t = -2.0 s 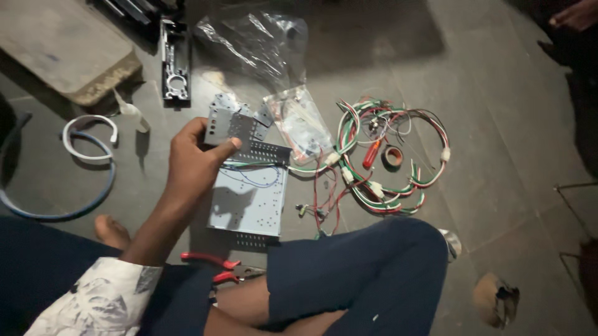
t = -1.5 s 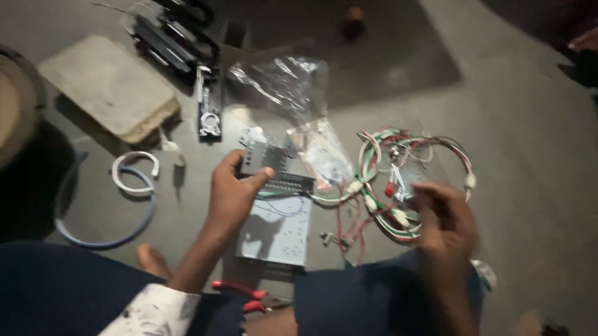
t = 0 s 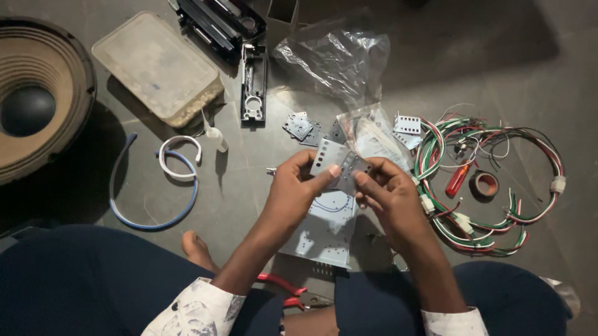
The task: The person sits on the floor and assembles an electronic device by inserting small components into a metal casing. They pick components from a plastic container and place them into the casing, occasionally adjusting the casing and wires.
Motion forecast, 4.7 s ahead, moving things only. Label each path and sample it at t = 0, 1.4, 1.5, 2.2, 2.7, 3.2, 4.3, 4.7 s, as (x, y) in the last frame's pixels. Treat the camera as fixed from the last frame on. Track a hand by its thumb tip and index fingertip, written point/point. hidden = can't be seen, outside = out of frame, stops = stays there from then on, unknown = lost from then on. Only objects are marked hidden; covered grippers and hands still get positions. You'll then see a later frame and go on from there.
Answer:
perforated metal bracket: (351, 174) (347, 231) (342, 232) stops
perforated metal bracket: (328, 158) (406, 157) stops
lidded plastic parts container: (159, 67) (159, 67) (159, 67) (159, 67) (159, 67) (164, 65) (162, 6) outside
coiled multicolour wire harness: (486, 185) (486, 185) (486, 185) (486, 185) (486, 185) (486, 185) (486, 185) (501, 187)
left hand: (337, 169)/(335, 164) (320, 201)/(308, 194) (327, 214)/(313, 204) (324, 235)/(317, 217) (332, 231)/(319, 215) (174, 70)/(174, 91) (136, 8)/(137, 21) outside
right hand: (357, 175)/(354, 168) (363, 224)/(374, 217) (356, 226)/(368, 219) (350, 220)/(368, 211) (363, 216)/(368, 213) (351, 205)/(368, 203) (380, 207)/(384, 204) (426, 196)/(429, 176)

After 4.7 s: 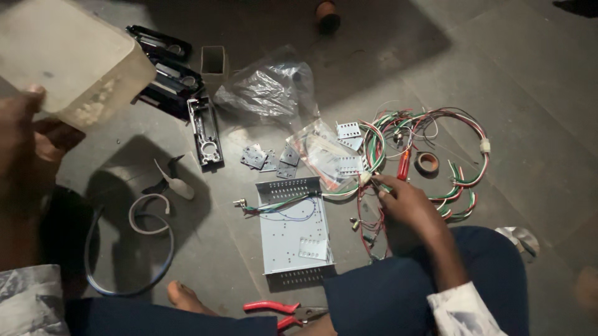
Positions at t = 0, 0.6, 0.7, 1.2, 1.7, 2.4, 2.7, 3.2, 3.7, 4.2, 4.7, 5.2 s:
lidded plastic parts container: (70, 61) (307, 95) (357, 141) (362, 163) (358, 150) (371, 149) (367, 142) stops
red-handled screwdriver: (405, 163) (405, 163) (405, 163) hidden hidden hidden hidden hidden hidden hidden (465, 146) (346, 206)
coiled multicolour wire harness: (425, 166) (485, 154) stops
left hand: (50, 87)/(58, 92) (248, 125)/(245, 136) (311, 155)/(308, 159) (330, 146)/(320, 145) (329, 145)/(308, 125) (349, 168)/(336, 136) (387, 156)/(370, 119) (424, 224)/(444, 163) (410, 185)/(415, 151) (418, 196)/(419, 159) (385, 169)/(383, 142) (252, 181)/(253, 176)
right hand: (380, 193)/(378, 176) (449, 135)/(424, 142) (462, 138)/(434, 141) (415, 155)/(422, 158) (413, 152)/(411, 160) (408, 153)/(427, 136) (412, 145)/(415, 132) (441, 167)/(436, 151) (407, 163)/(411, 162) (461, 157)/(462, 170) (486, 121)/(480, 128) (335, 204)/(348, 209)

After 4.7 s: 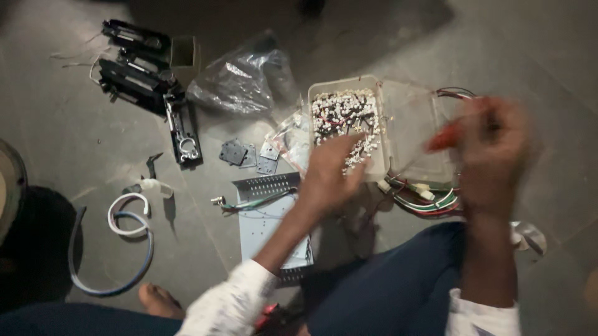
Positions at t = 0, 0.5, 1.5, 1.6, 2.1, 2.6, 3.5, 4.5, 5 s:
perforated metal bracket: (291, 248) (291, 248) (291, 248) (291, 248) (291, 248) (291, 248) (291, 248) (297, 247) (304, 244)
red-handled screwdriver: (447, 137) (323, 204) (315, 215) stops
left hand: (364, 163)/(361, 134) (215, 183)/(220, 177) (233, 192)/(227, 188) (234, 192)/(229, 188) (234, 195)/(228, 191) (233, 195)/(226, 192) (236, 195)/(227, 197) (270, 276)/(282, 252) (285, 279)/(283, 244)
right hand: (472, 107)/(468, 115) (314, 202)/(330, 205) (348, 144)/(342, 129) (344, 147)/(331, 130) (339, 144)/(335, 129) (324, 137)/(324, 129) (304, 147)/(300, 142) (326, 223)/(324, 228) (313, 242)/(324, 251)

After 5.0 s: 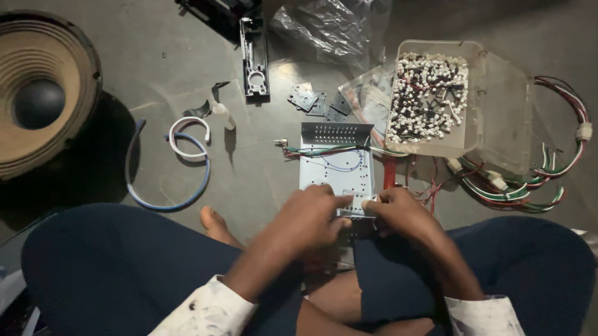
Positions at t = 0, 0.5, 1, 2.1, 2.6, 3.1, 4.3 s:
grey vented metal casing: (336, 175) (340, 167) (341, 160) (331, 190) (313, 140) (316, 146) (327, 151)
perforated metal bracket: (355, 204) (355, 198) (357, 201) (348, 243) (348, 182) (347, 182) (356, 182)
left hand: (342, 231)/(343, 199) (337, 183)/(333, 187) (341, 195)/(337, 183) (322, 233)/(324, 196) (326, 184)/(325, 160) (326, 182)/(321, 169) (338, 185)/(330, 177)
right hand: (364, 204)/(371, 216) (367, 201)/(365, 207) (364, 199)/(364, 204) (451, 130)/(447, 123) (432, 143)/(415, 155) (398, 157)/(388, 155) (376, 176)/(385, 187)

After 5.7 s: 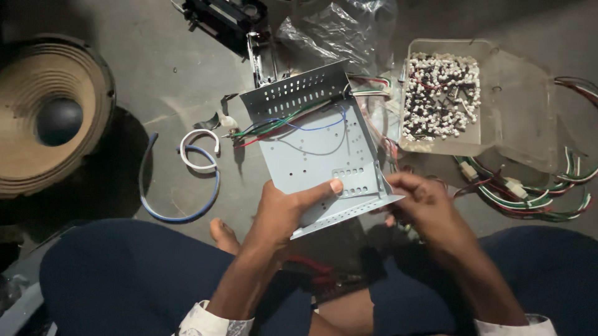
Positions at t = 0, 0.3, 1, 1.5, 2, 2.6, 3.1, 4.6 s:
grey vented metal casing: (318, 154) (322, 152) (326, 156) (328, 160) (335, 163) (338, 165) (340, 168) (289, 142)
perforated metal bracket: (353, 181) (355, 182) (357, 184) (359, 188) (366, 192) (369, 192) (373, 195) (330, 170)
left hand: (337, 186)/(331, 171) (337, 187)/(333, 174) (341, 190)/(337, 177) (342, 193)/(336, 182) (349, 200)/(343, 188) (352, 199)/(348, 185) (355, 201)/(350, 189) (318, 182)/(306, 150)
right hand: (384, 192)/(372, 186) (370, 199)/(360, 203) (375, 197)/(362, 190) (410, 170)/(367, 169) (390, 182)/(373, 183) (393, 181)/(376, 183) (394, 188)/(389, 163) (439, 178)/(444, 170)

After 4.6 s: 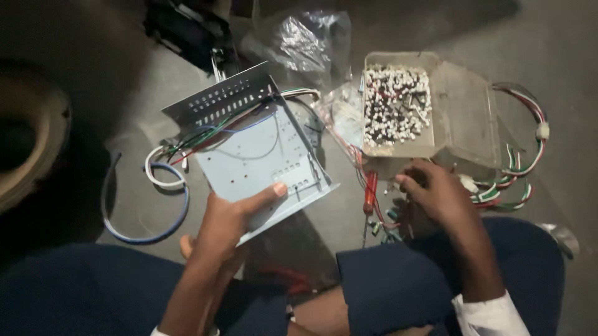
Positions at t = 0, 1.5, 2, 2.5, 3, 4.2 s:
grey vented metal casing: (252, 154) (285, 167) (302, 168) (308, 168) (306, 167) (306, 172)
perforated metal bracket: (294, 178) (319, 189) (329, 195) stops
small capacitor board with red and black leads: (396, 187) (405, 167) (346, 202) (346, 205) (338, 203) (334, 202)
left hand: (282, 190)/(271, 160) (307, 197)/(300, 184) (317, 203)/(310, 195) (321, 202)/(315, 194) (321, 202)/(318, 190) (319, 202)/(313, 199)
right hand: (399, 179)/(404, 171) (426, 145)/(421, 141) (354, 186)/(353, 174) (346, 190)/(344, 180) (341, 189)/(337, 175) (340, 207)/(342, 194)

